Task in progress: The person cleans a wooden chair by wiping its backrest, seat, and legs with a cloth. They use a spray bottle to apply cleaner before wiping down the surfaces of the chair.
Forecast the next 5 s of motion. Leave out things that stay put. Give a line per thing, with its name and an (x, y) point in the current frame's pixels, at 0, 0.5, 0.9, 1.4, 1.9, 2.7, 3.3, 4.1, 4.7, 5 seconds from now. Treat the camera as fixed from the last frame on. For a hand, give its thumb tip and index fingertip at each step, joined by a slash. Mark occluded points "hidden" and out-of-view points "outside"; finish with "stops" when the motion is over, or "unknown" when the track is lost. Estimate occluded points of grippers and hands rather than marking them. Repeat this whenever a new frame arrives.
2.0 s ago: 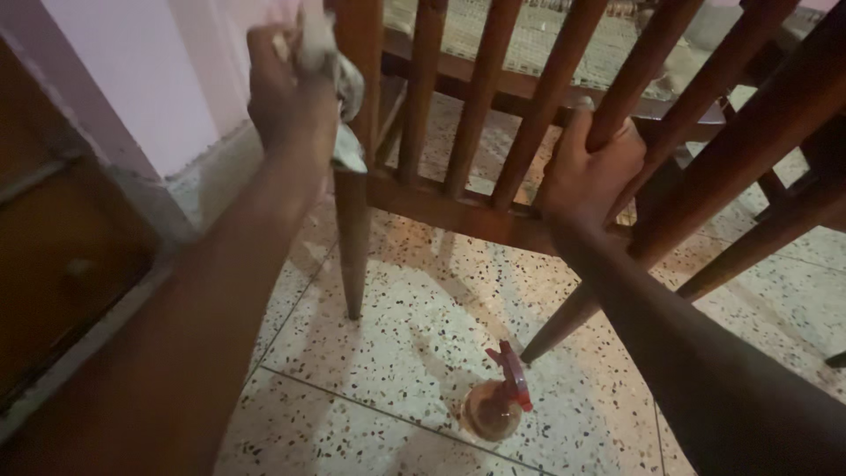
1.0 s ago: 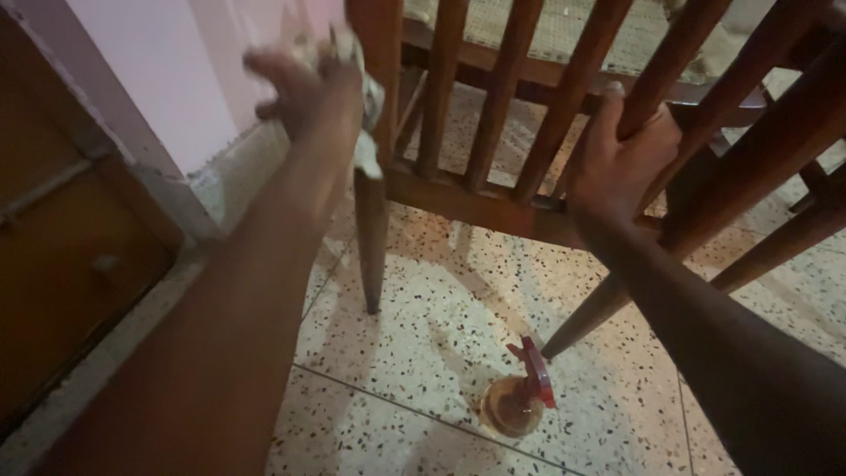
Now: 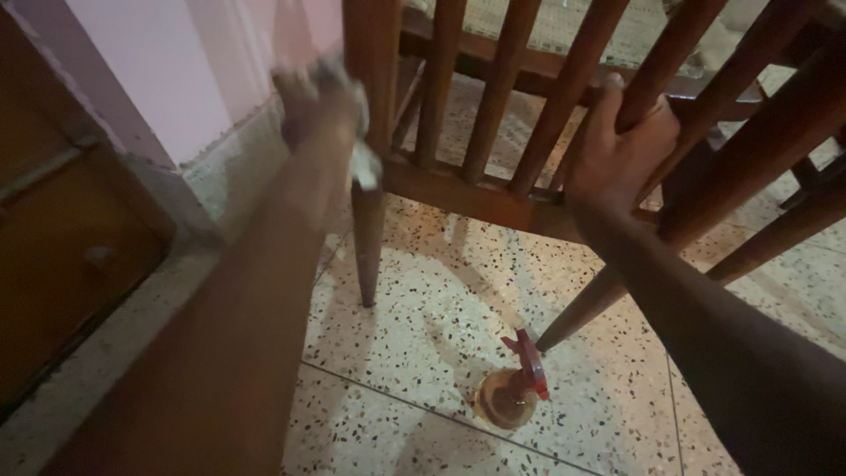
crumpled off-white cloth: (354, 116) (356, 65) (360, 107) (355, 41) (355, 127) (350, 153) (363, 73) (367, 46) (360, 129) outside
left hand: (318, 61)/(275, 71) outside (333, 55)/(306, 54) outside (329, 75)/(295, 87) (330, 123)/(304, 108) (322, 14)/outside outside (337, 84)/(318, 87) outside

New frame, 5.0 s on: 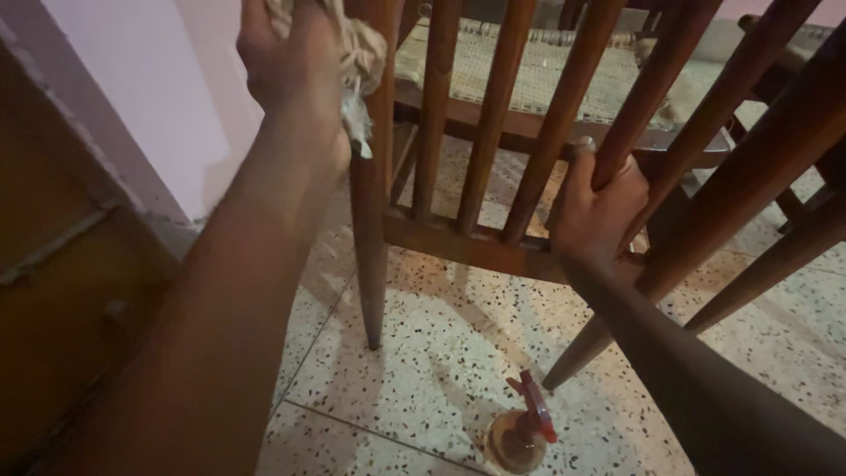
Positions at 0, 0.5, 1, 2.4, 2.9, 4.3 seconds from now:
crumpled off-white cloth: (354, 56) (354, 187) (381, 42) (346, 188) (362, 61) (351, 200)
left hand: outside (327, 158)/(310, 164) outside (329, 167)/(312, 163) outside/(292, 5) (334, 184)/(315, 176)

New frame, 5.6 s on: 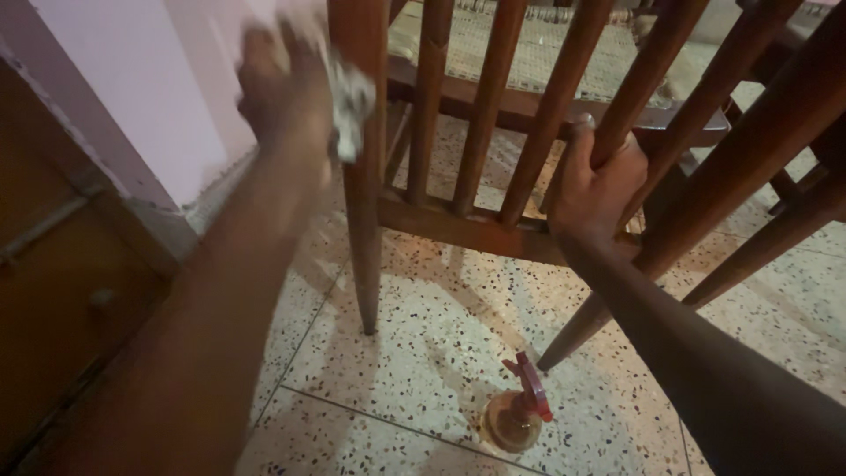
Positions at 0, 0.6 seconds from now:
crumpled off-white cloth: (341, 85) (338, 172)
left hand: (300, 32)/(285, 30) (327, 154)/(311, 152)

